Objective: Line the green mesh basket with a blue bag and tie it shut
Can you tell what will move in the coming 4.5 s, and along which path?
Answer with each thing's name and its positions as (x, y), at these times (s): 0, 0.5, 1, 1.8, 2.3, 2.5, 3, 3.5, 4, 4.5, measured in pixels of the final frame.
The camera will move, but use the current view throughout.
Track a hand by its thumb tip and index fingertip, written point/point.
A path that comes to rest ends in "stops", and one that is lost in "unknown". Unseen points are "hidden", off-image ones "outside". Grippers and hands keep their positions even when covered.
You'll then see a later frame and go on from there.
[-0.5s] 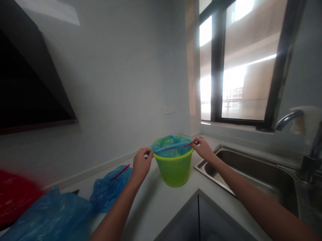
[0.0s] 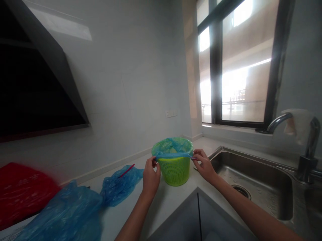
blue plastic bag with red drawstring: (173, 149) (174, 150) (172, 155) (173, 155) (173, 155) (173, 155) (175, 156) (175, 149) (176, 152) (175, 156)
left hand: (158, 163)/(157, 157) (155, 157)/(155, 157) (156, 170)/(156, 169) (152, 169)/(154, 172) (152, 169)/(154, 171) (151, 165)/(155, 170) (157, 164)/(156, 167) (155, 151)/(150, 156) (161, 159)/(157, 164) (160, 154)/(159, 157)
right hand: (194, 159)/(192, 161) (189, 168)/(188, 171) (193, 165)/(190, 166) (203, 167)/(201, 169) (201, 169)/(200, 171) (199, 168)/(199, 170) (197, 157)/(197, 159) (195, 142)/(200, 143) (195, 141)/(196, 140) (197, 147)/(203, 154)

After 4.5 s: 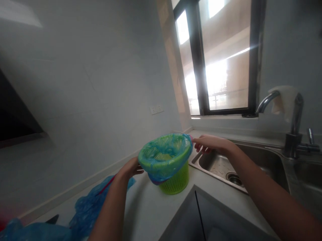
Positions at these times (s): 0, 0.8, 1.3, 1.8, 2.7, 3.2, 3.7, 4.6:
blue plastic bag with red drawstring: (165, 156) (166, 158) (158, 155) (156, 158) (159, 159) (161, 158) (161, 157) (165, 157)
green mesh basket: (169, 167) (170, 169) (163, 180) (163, 172) (165, 175) (166, 174) (166, 174) (169, 170)
right hand: (188, 141)/(196, 148) (185, 142)/(188, 146) (180, 141)/(179, 143) (178, 144)/(177, 146) (191, 134)/(189, 139) (184, 144)/(188, 146) (185, 140)/(185, 140) (189, 136)/(185, 137)

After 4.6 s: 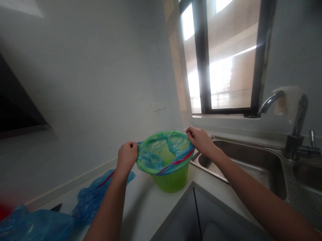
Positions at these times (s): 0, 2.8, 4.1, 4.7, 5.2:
blue plastic bag with red drawstring: (165, 153) (151, 151) (150, 155) (151, 156) (147, 153)
green mesh basket: (169, 166) (152, 172) (151, 174) (151, 175) (161, 174)
right hand: (190, 133)/(186, 134) (175, 134)/(172, 132) (182, 144)/(174, 130) (177, 148)/(166, 141) (178, 141)/(172, 138)

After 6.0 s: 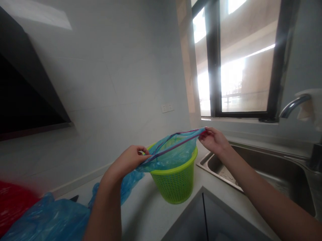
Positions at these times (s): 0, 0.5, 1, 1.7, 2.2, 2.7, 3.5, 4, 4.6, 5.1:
blue plastic bag with red drawstring: (172, 152) (171, 151) (169, 151) (170, 148) (165, 148) (166, 147) (166, 146) (168, 149) (168, 150) (168, 147)
left hand: (153, 158)/(150, 159) (143, 145)/(141, 150) (141, 134)/(141, 136) (142, 133)/(143, 136) (124, 133)/(122, 134) (131, 132)/(131, 127) (116, 134)/(113, 129) (124, 136)/(117, 134) (140, 143)/(137, 144) (132, 140)/(128, 137)
right hand: (204, 129)/(208, 129) (204, 128)/(204, 125) (201, 133)/(204, 126) (208, 132)/(211, 125) (206, 134)/(209, 129) (208, 127)/(207, 121) (205, 134)/(211, 132) (204, 135)/(211, 133) (206, 135)/(212, 133) (207, 132)/(210, 129)

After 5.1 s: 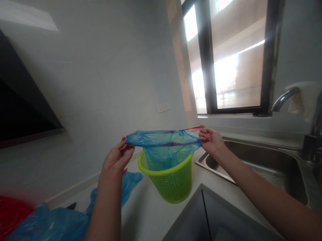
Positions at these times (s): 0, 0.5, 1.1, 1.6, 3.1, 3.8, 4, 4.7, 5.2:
blue plastic bag with red drawstring: (165, 147) (171, 150) (171, 151) (164, 145) (170, 150) (174, 160) (153, 149) (175, 157) (176, 154)
left hand: (128, 142)/(123, 139) (170, 148)/(161, 149) (147, 139)/(145, 132) (123, 139)/(109, 126) (146, 141)/(143, 128) (170, 146)/(172, 155) (175, 151)/(179, 161) (168, 140)/(169, 150) (174, 136)/(168, 129)
right hand: (202, 130)/(205, 126) (172, 154)/(173, 151) (180, 143)/(183, 148) (210, 118)/(212, 120) (192, 123)/(191, 122) (173, 155)/(176, 154) (173, 160)/(179, 156) (172, 143)/(168, 146) (176, 133)/(176, 131)

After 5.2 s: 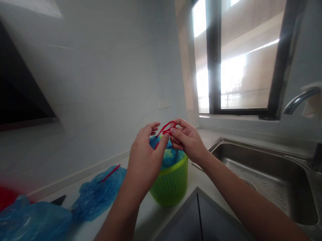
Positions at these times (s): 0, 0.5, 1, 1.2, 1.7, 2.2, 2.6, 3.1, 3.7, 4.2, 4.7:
blue plastic bag with red drawstring: (170, 155) (172, 155) (173, 157) (173, 157) (176, 155) (168, 157) (167, 160) (166, 156) (162, 155) (163, 147) (164, 153)
left hand: (168, 134)/(163, 126) (167, 134)/(169, 130) (169, 132)/(169, 129) (169, 131)/(167, 131) (174, 137)/(170, 137) (156, 135)/(160, 131) (155, 136)/(160, 133) (157, 138)/(160, 147) (149, 135)/(153, 136) (126, 133)/(127, 131) (153, 127)/(158, 128)
right hand: (170, 130)/(171, 128) (171, 127)/(168, 127) (168, 128)/(162, 131) (170, 126)/(166, 132) (170, 126)/(169, 130) (169, 141)/(168, 143) (166, 147)/(160, 152) (168, 139)/(160, 140) (169, 133)/(171, 137) (189, 122)/(191, 126) (175, 130)/(178, 128)

